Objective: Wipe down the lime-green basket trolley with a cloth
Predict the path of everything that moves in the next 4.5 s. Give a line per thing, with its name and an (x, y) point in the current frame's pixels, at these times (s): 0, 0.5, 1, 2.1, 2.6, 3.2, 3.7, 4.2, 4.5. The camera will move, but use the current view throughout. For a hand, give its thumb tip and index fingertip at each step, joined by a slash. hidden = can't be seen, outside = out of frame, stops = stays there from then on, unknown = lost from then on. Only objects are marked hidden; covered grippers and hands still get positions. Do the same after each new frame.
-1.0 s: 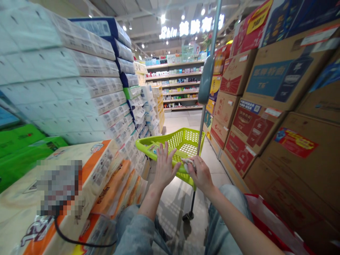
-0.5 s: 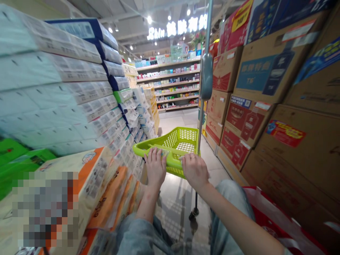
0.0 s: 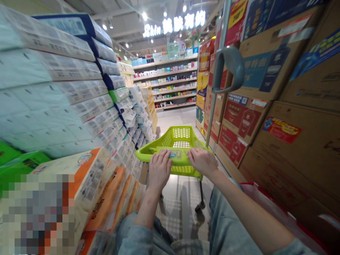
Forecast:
small grey-white cloth: (189, 154) (196, 149) (190, 151) (181, 149) (169, 154) (175, 160) (202, 160) (199, 151) (203, 154)
left hand: (170, 160)/(170, 151) (173, 157)/(170, 151) (172, 158)/(169, 152) (164, 158)/(160, 166) (165, 159)/(162, 168) stops
right hand: (189, 152)/(192, 156) (197, 146)/(199, 153) (190, 145)/(192, 151) (179, 146)/(183, 154) (167, 152)/(171, 158) (178, 165)/(172, 160) (206, 165)/(203, 155) (200, 144)/(202, 152) (205, 150)/(207, 154)

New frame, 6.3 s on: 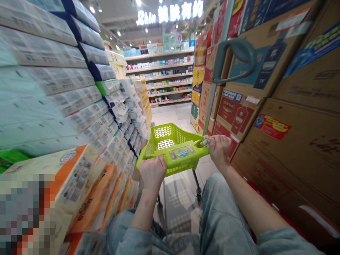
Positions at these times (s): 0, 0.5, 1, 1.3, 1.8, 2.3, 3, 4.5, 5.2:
lime-green basket trolley: (171, 148) (170, 148) (168, 146) (167, 146) (164, 144) (164, 142) (168, 143) stops
small grey-white cloth: (206, 142) (189, 144) (180, 145) (173, 143) (170, 142) (181, 133) (196, 130) (183, 133) (180, 132)
left hand: (161, 156)/(158, 165) (162, 156)/(160, 165) (166, 152)/(163, 160) (168, 150)/(164, 156) (168, 146)/(165, 151) (168, 144)/(165, 149) (166, 145)/(163, 152) (168, 145)/(165, 152) (171, 143)/(168, 149)
right hand: (211, 139)/(209, 142) (186, 142)/(193, 146) (177, 153)/(174, 148) (174, 143)/(171, 141) (170, 144)/(165, 142) (183, 129)/(183, 132) (199, 127)/(199, 130) (186, 133)/(186, 133) (181, 130)/(182, 133)

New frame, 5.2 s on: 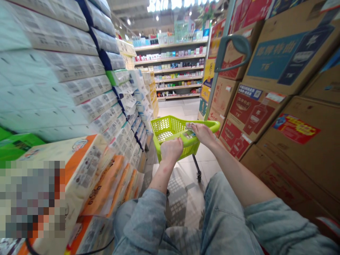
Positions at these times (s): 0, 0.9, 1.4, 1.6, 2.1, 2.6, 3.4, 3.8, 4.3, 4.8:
small grey-white cloth: (190, 127) (181, 137) (171, 141) (172, 143) (165, 145) (172, 146) (187, 146) (185, 151) (193, 153) (204, 149)
left hand: (180, 139)/(176, 145) (168, 141)/(167, 148) (164, 136)/(169, 136) (162, 135)/(168, 135) (157, 136)/(163, 133) (164, 139)/(170, 136) (172, 140)/(180, 138) (172, 139)/(180, 138) (177, 141)/(185, 140) unknown
right hand: (192, 125)/(192, 129) (183, 139)/(179, 135) (172, 141)/(177, 144) (173, 143)/(177, 144) (165, 143)/(170, 148) (174, 143)/(176, 147) (190, 141)/(190, 151) (184, 163)/(178, 159) (195, 161)/(192, 161) (209, 157)/(205, 159)

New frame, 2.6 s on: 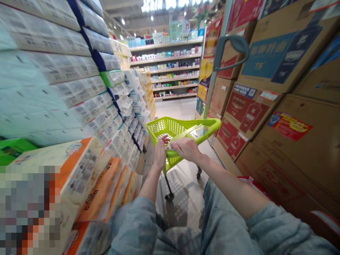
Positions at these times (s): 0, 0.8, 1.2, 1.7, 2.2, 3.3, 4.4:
small grey-white cloth: (169, 147) (185, 147) (182, 152) (191, 154) (202, 149) (200, 139) (199, 148)
left hand: (161, 140)/(168, 137) (169, 141)/(177, 139) (169, 140)/(177, 139) (174, 141)/(182, 141) unknown
right hand: (171, 144)/(174, 148) (187, 142)/(188, 151) (181, 164)/(176, 160) (193, 162)/(190, 161) (206, 157)/(203, 159) (200, 141)/(199, 143) (200, 149)/(203, 152)

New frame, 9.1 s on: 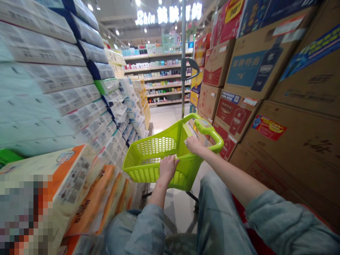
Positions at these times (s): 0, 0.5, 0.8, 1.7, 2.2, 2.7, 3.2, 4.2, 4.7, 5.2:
lime-green basket trolley: (167, 154) (165, 153) (164, 153) (163, 154) (161, 154) (161, 155) (157, 156) stops
small grey-white cloth: (186, 142) (191, 144) (204, 136) (204, 146) (196, 150) (192, 151) (173, 164) (188, 147) (187, 157) (179, 160)
left hand: (178, 160)/(174, 161) (177, 158)/(174, 159) (178, 157)/(174, 159) (178, 156)/(176, 159) (179, 158)/(177, 159) (171, 169)/(167, 164) (171, 169)/(171, 166) stops
right hand: (189, 144)/(187, 145) (195, 148)/(190, 142) (207, 140)/(204, 133) (204, 148)/(204, 144) (194, 151)/(196, 149) (191, 155)/(189, 149) (174, 168)/(171, 164) (191, 151)/(188, 145) (187, 162)/(185, 156) (179, 164)/(175, 160)

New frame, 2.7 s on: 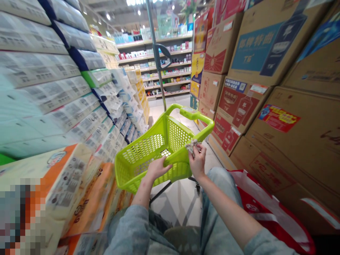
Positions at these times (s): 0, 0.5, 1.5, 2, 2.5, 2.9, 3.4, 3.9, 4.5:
small grey-white cloth: (192, 147) (173, 161) (188, 143) (188, 152) (179, 156) (185, 155) (186, 154) (177, 159) (187, 161)
right hand: (191, 151)/(190, 145) (174, 165)/(170, 161) (192, 146)/(188, 141) (188, 158)/(185, 151) (179, 160)/(175, 156) (184, 158)/(181, 154) (185, 158)/(183, 154) (177, 163)/(172, 159) (187, 162)/(185, 159)

